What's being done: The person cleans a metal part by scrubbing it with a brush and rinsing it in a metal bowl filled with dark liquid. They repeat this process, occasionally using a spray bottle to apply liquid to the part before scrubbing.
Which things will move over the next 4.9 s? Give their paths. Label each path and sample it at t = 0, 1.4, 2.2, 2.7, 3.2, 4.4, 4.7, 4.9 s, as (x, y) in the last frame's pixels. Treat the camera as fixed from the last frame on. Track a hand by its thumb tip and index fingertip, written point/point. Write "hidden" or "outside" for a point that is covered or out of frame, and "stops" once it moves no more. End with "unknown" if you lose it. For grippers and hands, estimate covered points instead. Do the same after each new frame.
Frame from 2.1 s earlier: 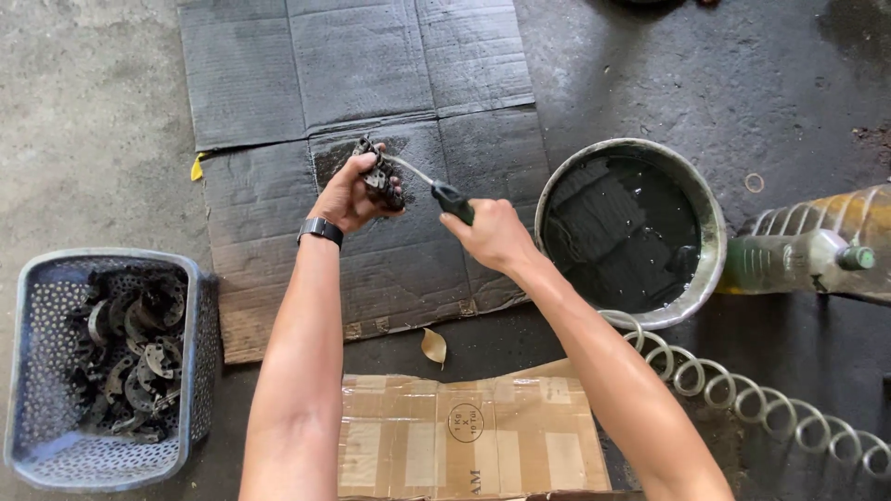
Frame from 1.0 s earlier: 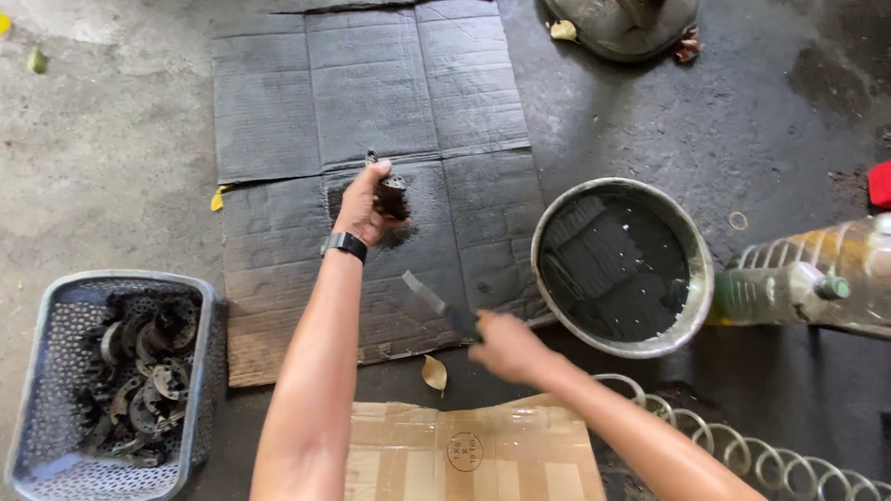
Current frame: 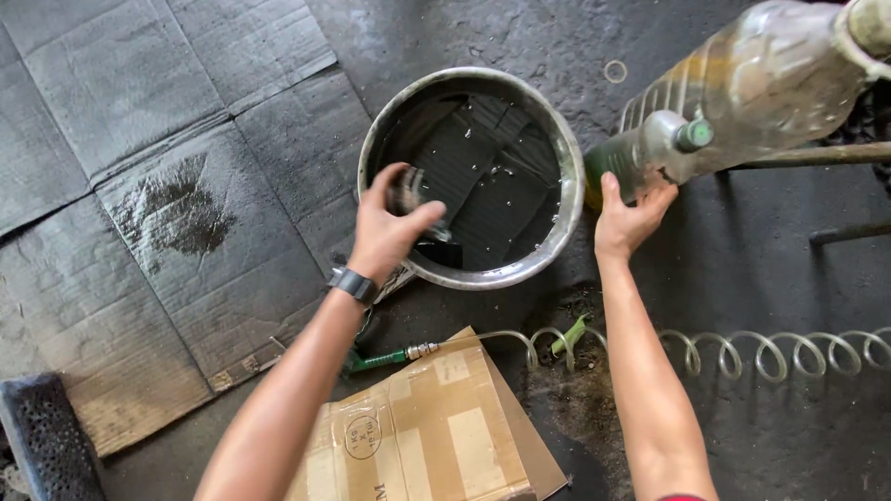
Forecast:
dark finned metal part: (411, 199) (444, 219) (433, 215) (424, 211) (433, 213) (449, 217) (450, 218) (428, 198)
small plastic squirt bottle with green cap: (643, 157) (650, 233) (665, 250) (653, 271) (648, 280) (638, 288) (639, 278) (640, 308)
left hand: (440, 209)/(408, 167) (463, 243)/(406, 165) (452, 244)/(397, 168) (450, 235)/(383, 170) (454, 235)/(392, 169) (468, 249)/(417, 172) (470, 250)/(422, 173) (456, 219)/(408, 172)
right hand: (606, 175)/(661, 161) (603, 227)/(580, 183) (619, 247)/(597, 205) (618, 260)/(602, 221) (613, 257)/(595, 216) (606, 268)/(587, 234) (606, 261)/(595, 235) (614, 282)/(593, 244)

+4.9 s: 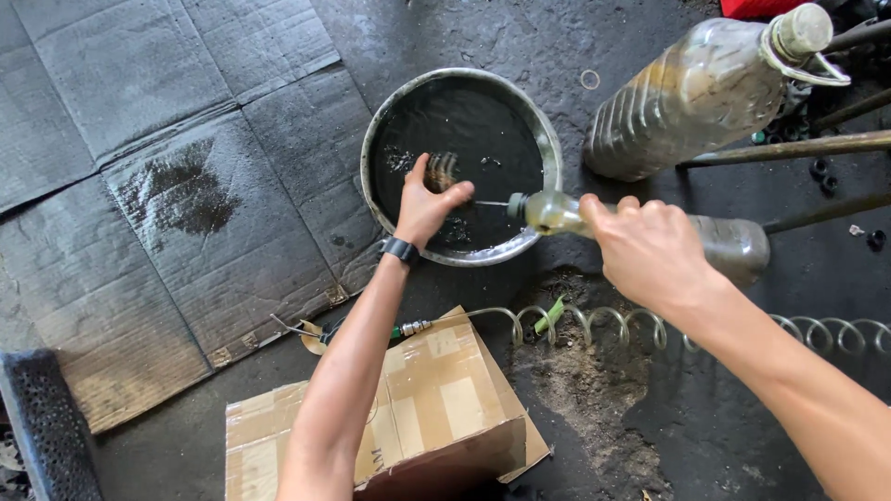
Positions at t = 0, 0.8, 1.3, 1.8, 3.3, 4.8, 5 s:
dark finned metal part: (443, 174) (439, 182) (444, 181) (453, 147) (479, 88) (466, 100) (369, 79)
green air blow gun with coiled hose: (330, 333) (330, 333) (330, 333) (330, 333) (269, 331) (327, 257) (381, 251)
small plastic squirt bottle with green cap: (643, 232) (663, 242) (645, 257) (636, 168) (592, 165) stops
left hand: (469, 191)/(424, 152) (445, 178)/(447, 173) (437, 148)/(444, 167) (482, 160)/(425, 123) (506, 133)/(455, 36) (487, 134)/(440, 62) (395, 110)/(328, 37)
right hand: (618, 229)/(598, 197) (621, 239)/(611, 219) (605, 254)/(592, 228) (613, 191)/(629, 166) (340, 352)/(331, 331) (351, 295)/(347, 275) (379, 278)/(374, 272)

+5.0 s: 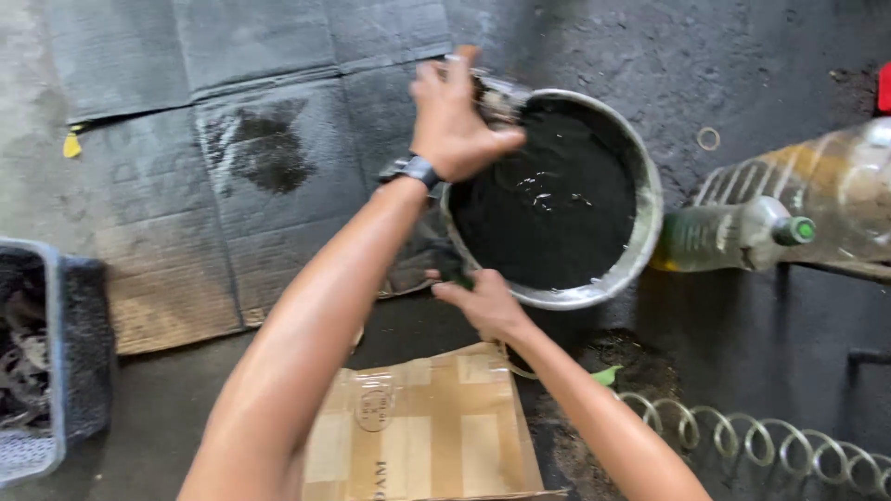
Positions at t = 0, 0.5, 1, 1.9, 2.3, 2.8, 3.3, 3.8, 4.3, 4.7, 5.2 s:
dark finned metal part: (496, 97) (331, 139) (334, 144) (347, 146) (357, 148) (367, 153) (374, 150) (366, 153) (348, 144) (344, 142) (334, 135)
green air blow gun with coiled hose: (448, 264) (486, 215) (414, 217) (427, 186) (422, 185) (412, 198) (421, 169) (403, 184) (421, 192) (427, 213) (425, 221)
left hand: (512, 134)/(470, 46) (353, 163)/(301, 101) (358, 175)/(302, 106) (373, 183)/(323, 108) (379, 186)/(334, 110) (391, 185)/(329, 102) (399, 187)/(331, 103) (394, 191)/(331, 105) (375, 180)/(310, 99) (366, 166)/(305, 96) (353, 144)/(306, 108)
right hand: (439, 291)/(435, 283) (470, 247)/(459, 248) (404, 241)/(420, 262) (406, 224)/(419, 245) (404, 220)/(417, 245) (405, 215)/(416, 236) (403, 199)/(414, 219) (397, 207)/(410, 232) (410, 228)/(423, 249) (418, 243)/(434, 265) (411, 254)/(437, 264)

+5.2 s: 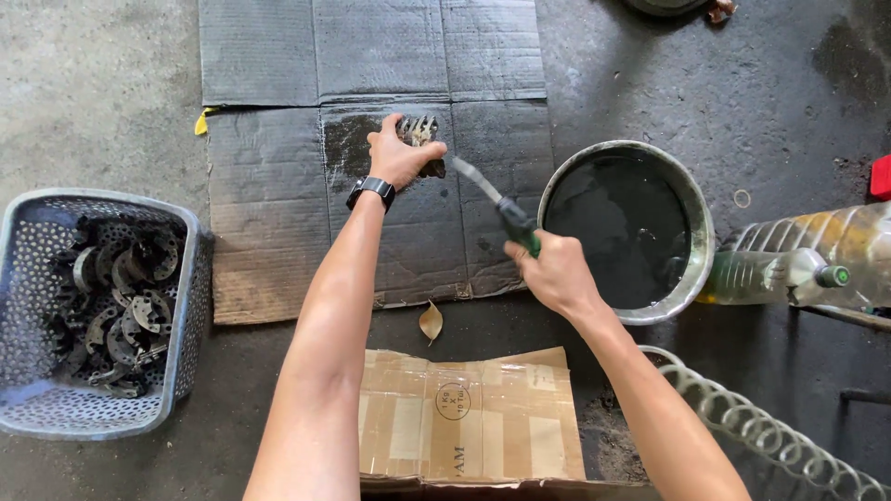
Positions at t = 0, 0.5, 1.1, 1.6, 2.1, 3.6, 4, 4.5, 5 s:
dark finned metal part: (420, 141) (424, 144) (439, 145) (429, 149) (414, 150) (404, 152) (408, 166) (412, 165) (403, 162)
green air blow gun with coiled hose: (517, 223) (493, 235) (474, 221) (502, 224) (514, 208) (505, 224) (499, 221) (499, 206) (505, 220)
left hand: (442, 150)/(396, 113) (443, 141)/(401, 123) (456, 127)/(439, 142) (444, 119)/(437, 136) (423, 110)/(421, 129) (424, 148)/(406, 123) (421, 161)/(415, 140) (423, 156)/(422, 145) (410, 140)/(408, 143)
right hand: (506, 249)/(523, 261) (502, 250)/(504, 250) (479, 234)/(489, 235) (493, 241)/(504, 244) (501, 237)/(509, 234) (508, 240)/(514, 240) (498, 235)/(504, 234) (490, 232)/(498, 235) (495, 247)/(508, 254)

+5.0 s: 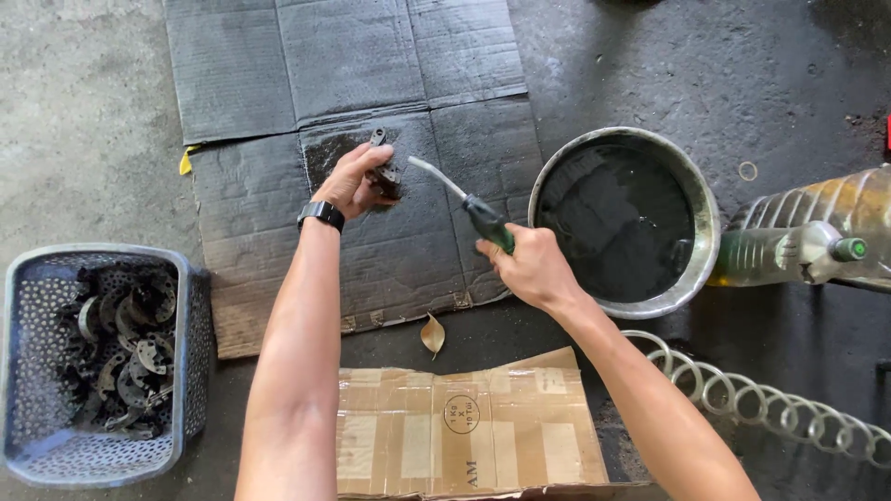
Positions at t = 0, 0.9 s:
left hand: (386, 149)/(385, 152) (373, 132)/(387, 130)

